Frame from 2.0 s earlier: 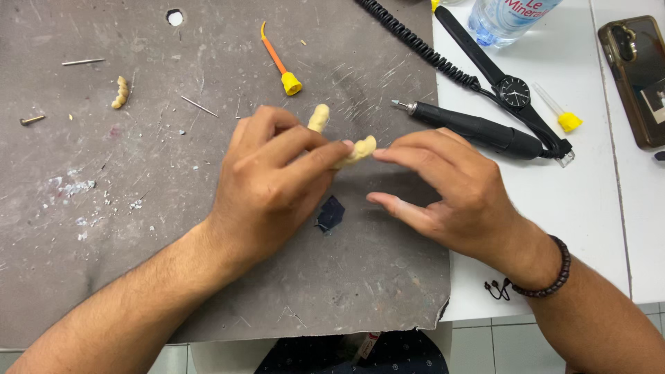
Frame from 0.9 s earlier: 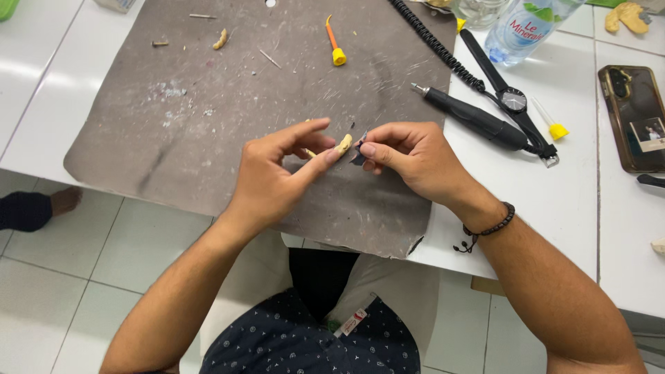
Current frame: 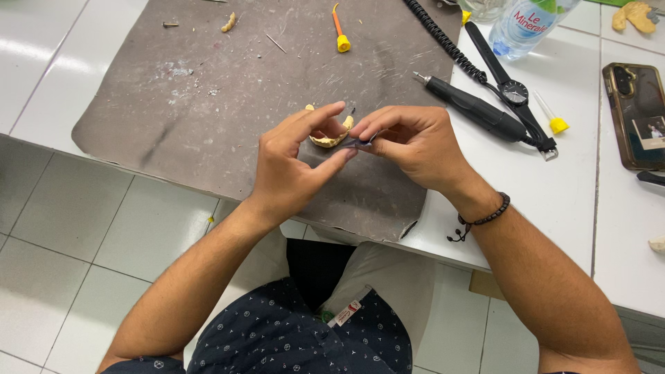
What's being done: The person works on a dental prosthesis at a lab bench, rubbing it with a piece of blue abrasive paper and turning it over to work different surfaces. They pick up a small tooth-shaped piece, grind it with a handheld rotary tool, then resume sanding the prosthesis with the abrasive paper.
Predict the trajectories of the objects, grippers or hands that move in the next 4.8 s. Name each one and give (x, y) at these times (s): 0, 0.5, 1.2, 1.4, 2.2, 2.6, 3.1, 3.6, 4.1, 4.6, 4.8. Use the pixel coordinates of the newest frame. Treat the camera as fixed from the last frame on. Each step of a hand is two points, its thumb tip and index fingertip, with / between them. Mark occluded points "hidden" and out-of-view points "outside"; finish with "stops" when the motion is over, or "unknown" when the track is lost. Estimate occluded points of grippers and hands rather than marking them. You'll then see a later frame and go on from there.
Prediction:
yellow dental arch model: (328, 140) (328, 140) (328, 140) (330, 136) (325, 129) (304, 131) (299, 133) (301, 137) (302, 137) (309, 137) (291, 116)
piece of dark blue paper: (359, 143) (362, 122) (357, 117) (349, 119) (340, 134) (338, 139) (338, 135) (337, 137) (339, 141) (336, 133) (338, 135)
left hand: (346, 152)/(341, 110) (346, 151)/(356, 128) (333, 146)/(327, 105) (332, 153)/(333, 130) (337, 151)/(328, 140) (328, 146)/(312, 106) (332, 143)/(308, 92) (330, 147)/(320, 105) (329, 146)/(323, 108) (331, 153)/(319, 111) (332, 154)/(322, 114)
right hand: (365, 143)/(361, 137) (365, 132)/(366, 112) (363, 127)/(366, 116) (360, 127)/(359, 118) (348, 144)/(351, 135) (347, 147)/(350, 133) (346, 151)/(352, 131) (347, 151)/(352, 132) (348, 152)/(354, 136) stops

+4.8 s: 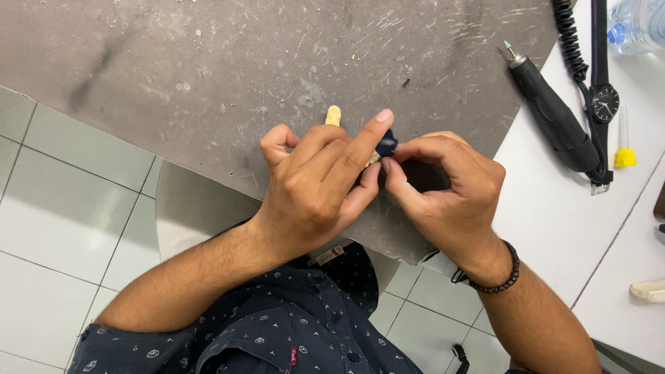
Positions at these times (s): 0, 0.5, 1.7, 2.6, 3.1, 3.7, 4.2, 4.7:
yellow dental arch model: (334, 118) (334, 123) (333, 122) (347, 165) (361, 164) (373, 160) (378, 164) (344, 135)
piece of dark blue paper: (387, 143) (395, 145) (379, 149) (378, 150) (376, 145) (390, 140) (392, 144) (394, 159)
left hand: (369, 163)/(379, 121) (369, 167)/(384, 130) (375, 171)/(370, 167) (374, 174)/(376, 158) (367, 181)/(380, 160) (372, 174)/(387, 154) (373, 179)/(387, 161) (372, 191)/(385, 176)
right hand: (388, 158)/(401, 150) (399, 156)/(404, 144) (386, 162)/(399, 157) (386, 160)/(397, 154) (390, 165)/(393, 139) (401, 166)/(402, 145) (408, 163)/(407, 143) (401, 159)/(409, 161)

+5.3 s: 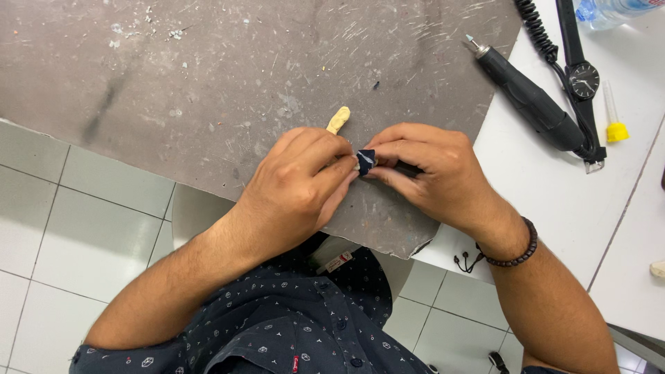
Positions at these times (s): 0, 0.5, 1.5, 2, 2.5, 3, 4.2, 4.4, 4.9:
piece of dark blue paper: (366, 161) (364, 162) (369, 116) (369, 116) (369, 116) hidden hidden hidden hidden
small white tooth crown: hidden hidden (333, 184) (351, 168) (437, 68) (433, 150) (426, 152) stops
black handheld rotary tool: (529, 97) (529, 97) (529, 97) (510, 78) (556, 87) (506, 151) (503, 158) stops
left hand: (350, 179)/(353, 165) (352, 180)/(353, 163) (325, 195)/(339, 175) (344, 184)/(354, 158) (429, 71)/(445, 62) (416, 154)/(435, 138) (411, 156)/(424, 146) (409, 158)/(426, 148) (413, 156)/(429, 148)
right hand: (368, 174)/(368, 157) (369, 175)/(369, 157) (400, 139)/(412, 120) (484, 86)/(512, 44) (544, 51)/(578, 27) (398, 157)/(488, 145) (396, 163)/(477, 160) (398, 161)/(479, 158) (397, 166)/(478, 162)

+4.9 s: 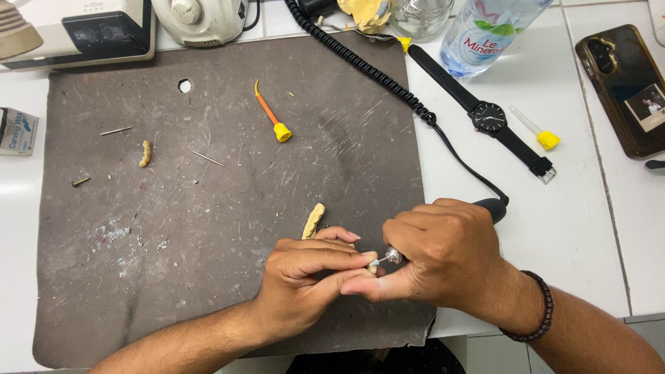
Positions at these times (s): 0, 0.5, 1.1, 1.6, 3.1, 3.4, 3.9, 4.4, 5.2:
yellow dental arch model: (314, 220) (314, 220) (314, 220) (314, 220) (339, 237) (338, 240) (343, 211) (358, 227) (354, 242)
small white tooth crown: (373, 267) (373, 267) (373, 267) (372, 267) (327, 262) (330, 262) (340, 229) hidden hidden
black handheld rotary tool: (444, 233) (443, 234) (443, 234) (443, 235) (432, 156) stops
left hand: (362, 275)/(372, 262) (361, 274)/(368, 262) (361, 274)/(368, 262) (360, 275)/(367, 263) (326, 274)/(322, 265) (328, 276)/(330, 267) (336, 263)/(337, 230) (339, 265)/(341, 257) (336, 266)/(335, 261)
right hand: (349, 296)/(414, 259) (348, 294)/(414, 263) (347, 294)/(413, 262) (344, 292)/(412, 263) (346, 274)/(348, 257) (348, 272)/(348, 255) (364, 238)/(363, 225) (377, 250)/(378, 233) (376, 259)/(373, 243)

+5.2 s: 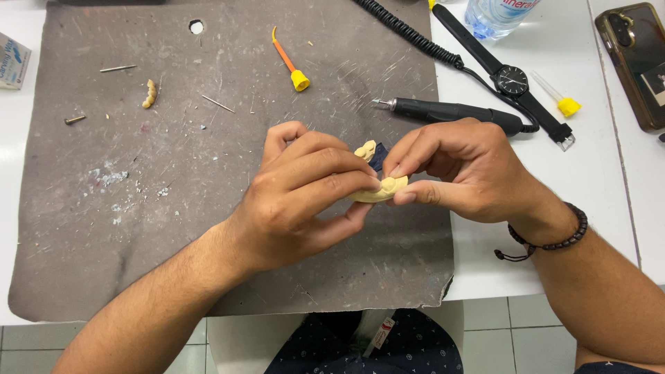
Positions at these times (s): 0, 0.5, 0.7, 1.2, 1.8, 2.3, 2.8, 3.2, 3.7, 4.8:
yellow dental arch model: (376, 190) (346, 195) (339, 191) (339, 191) (339, 191) (339, 191) (339, 191) (339, 191) (339, 191) (358, 203)
small white tooth crown: hidden (348, 197) hidden hidden hidden hidden hidden hidden hidden (366, 198)
left hand: (364, 203)/(369, 188) (351, 170)/(345, 162) (358, 198)/(310, 217) outside outside outside outside outside outside (334, 208)/(337, 185)
right hand: (405, 198)/(404, 180) (373, 210)/(372, 193) (386, 214)/(389, 189) outside outside outside outside outside outside (388, 216)/(378, 185)

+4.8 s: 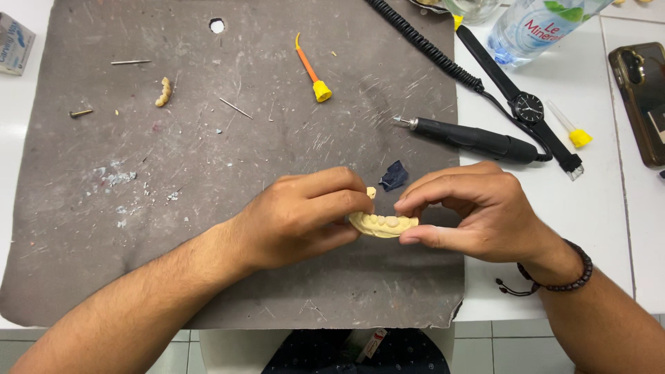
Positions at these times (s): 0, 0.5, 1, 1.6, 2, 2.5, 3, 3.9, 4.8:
yellow dental arch model: (378, 223) (381, 228) (372, 213) (361, 221) (361, 221) (365, 204) (361, 201) (365, 211) (362, 212)
piece of dark blue paper: (394, 176) (394, 176) (394, 176) (388, 184) (379, 204) (393, 190) (407, 174) (394, 162) (394, 162)
small white tooth crown: (392, 221) (392, 225) hidden hidden hidden hidden hidden (365, 212) (364, 214)
left hand: (358, 229)/(367, 208) (362, 234)/(365, 214) (358, 240)/(350, 217) (377, 210)/(376, 167) (368, 211)/(387, 159) (362, 234)/(360, 202) (354, 218)/(359, 200) (358, 228)/(362, 211) (358, 226)/(359, 216)
right hand: (411, 240)/(403, 209) (413, 245)/(406, 213) (413, 183)/(411, 157) (395, 191)/(396, 169) (393, 213)/(388, 187) (406, 196)/(401, 164) (413, 178)/(411, 170) (371, 225)/(370, 208) (370, 227)/(369, 209)

